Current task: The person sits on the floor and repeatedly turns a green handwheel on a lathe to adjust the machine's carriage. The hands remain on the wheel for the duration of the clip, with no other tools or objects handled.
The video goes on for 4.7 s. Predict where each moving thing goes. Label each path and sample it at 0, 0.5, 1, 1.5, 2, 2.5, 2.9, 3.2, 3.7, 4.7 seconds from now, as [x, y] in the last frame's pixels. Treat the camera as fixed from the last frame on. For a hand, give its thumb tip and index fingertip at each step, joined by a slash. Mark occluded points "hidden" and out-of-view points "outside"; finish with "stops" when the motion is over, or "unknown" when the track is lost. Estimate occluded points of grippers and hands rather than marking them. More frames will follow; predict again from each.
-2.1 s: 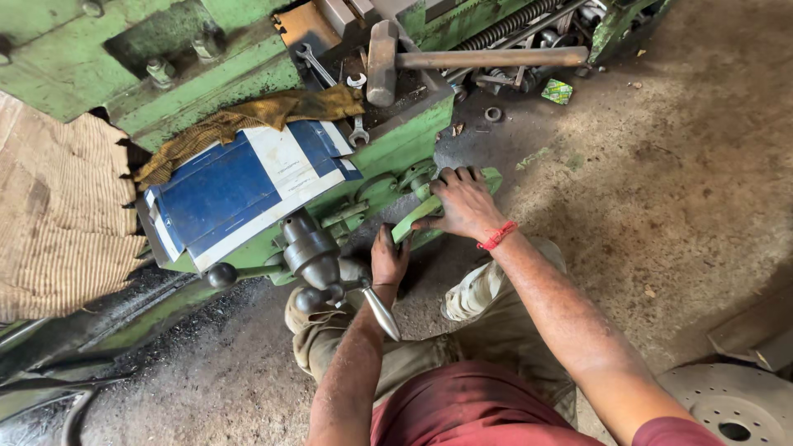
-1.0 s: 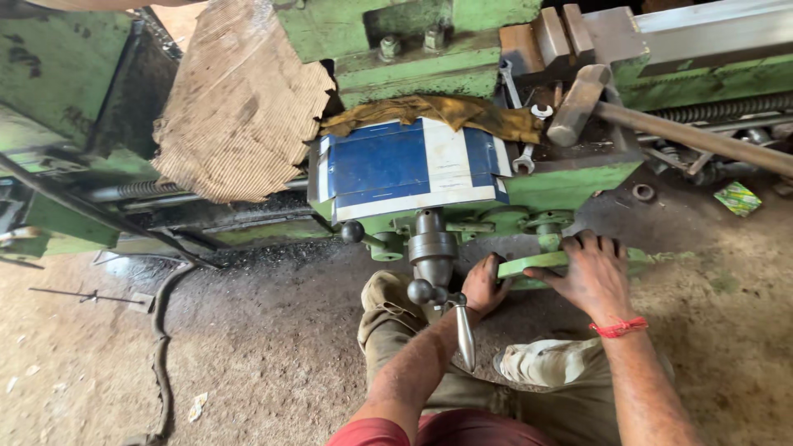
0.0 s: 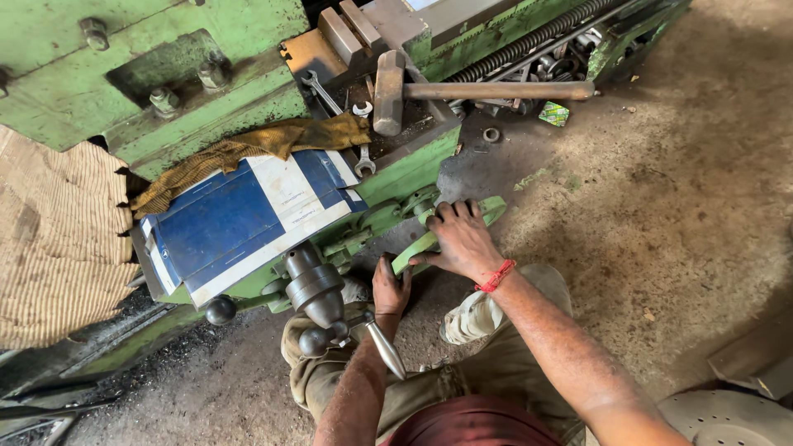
left hand: [409, 265]/[392, 253] [409, 267]/[393, 257] [417, 259]/[408, 247] [420, 261]/[403, 255] stops
right hand: [416, 268]/[434, 227] [414, 271]/[433, 229] [411, 270]/[426, 230] [428, 263]/[439, 215] [423, 250]/[442, 218] [424, 247]/[442, 219] [423, 246]/[442, 221] [423, 247]/[441, 220] [422, 250]/[441, 222] [413, 255]/[434, 224]

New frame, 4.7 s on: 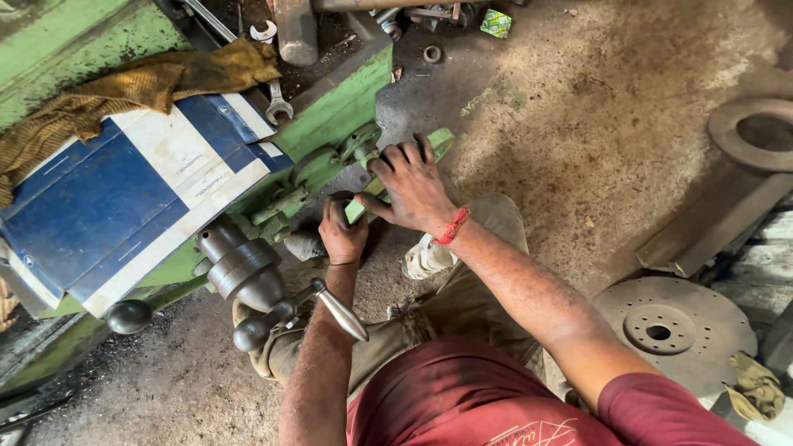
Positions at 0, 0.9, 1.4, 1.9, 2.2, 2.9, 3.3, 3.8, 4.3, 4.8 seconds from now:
right hand: [360, 203]/[378, 165] [357, 208]/[372, 167] [353, 210]/[369, 169] [353, 212]/[369, 171] [352, 213]/[367, 172] [350, 215]/[366, 175] [349, 215]/[367, 177] [347, 216]/[365, 178] [347, 219]/[362, 180] [390, 206]/[402, 157]

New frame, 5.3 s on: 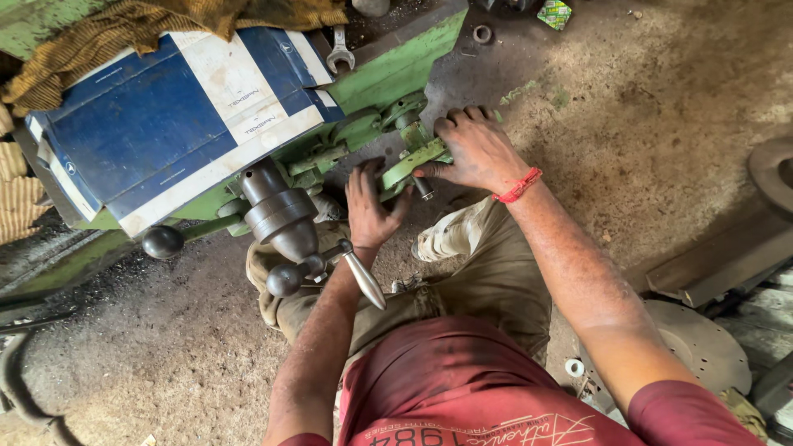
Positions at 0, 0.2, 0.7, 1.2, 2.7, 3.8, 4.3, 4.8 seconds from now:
left hand: [405, 192]/[379, 163] [411, 185]/[396, 144] [445, 198]/[392, 138] [440, 192]/[397, 150] [434, 193]/[393, 153] [431, 198]/[389, 157] stops

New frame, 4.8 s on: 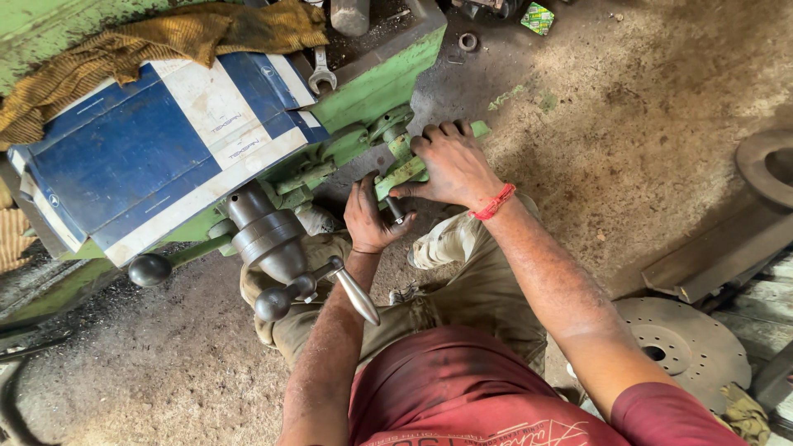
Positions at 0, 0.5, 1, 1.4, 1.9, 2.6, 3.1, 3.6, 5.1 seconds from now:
right hand: [397, 200]/[419, 148] [396, 202]/[419, 151] [395, 202]/[417, 153] [394, 205]/[417, 156] [390, 206]/[413, 159] [388, 207]/[409, 158] [386, 208]/[409, 160] stops

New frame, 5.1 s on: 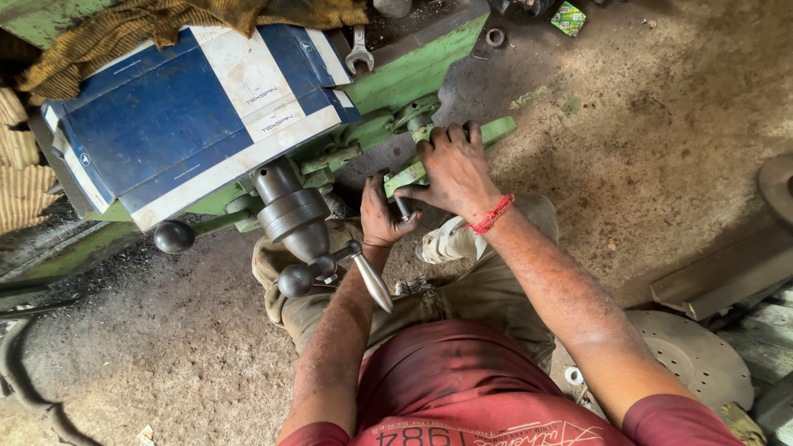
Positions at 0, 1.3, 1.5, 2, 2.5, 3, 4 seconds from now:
left hand: [423, 211]/[382, 170] [421, 216]/[380, 174] [421, 217]/[380, 174] [421, 218]/[380, 176] [419, 216]/[377, 176] [402, 194]/[395, 170] [408, 186]/[387, 172]
right hand: [400, 198]/[433, 154] [396, 203]/[427, 159] [397, 202]/[426, 159] [396, 204]/[425, 163] [395, 201]/[419, 161] [400, 198]/[409, 151] [427, 185]/[447, 141]

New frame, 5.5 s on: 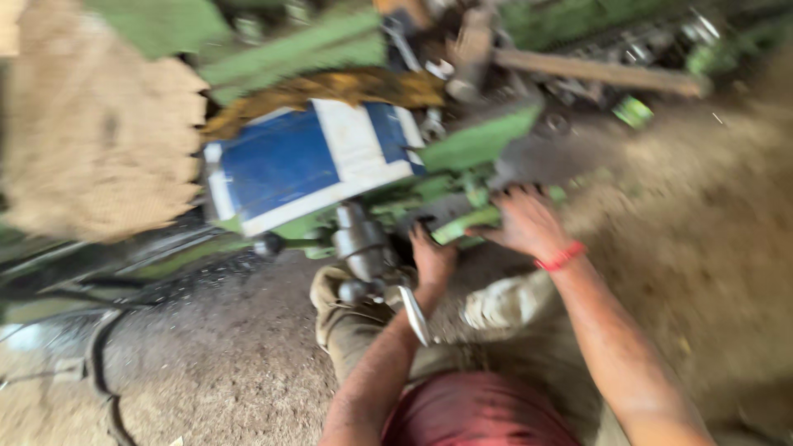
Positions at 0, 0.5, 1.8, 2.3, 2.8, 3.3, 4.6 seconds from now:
left hand: [460, 231]/[417, 214] [456, 239]/[433, 224] [455, 242]/[436, 232] stops
right hand: [470, 236]/[495, 201] [464, 246]/[493, 207] [459, 249]/[491, 210] [458, 250]/[490, 213] [457, 250]/[487, 214] [457, 248]/[485, 213] [451, 251]/[481, 217]

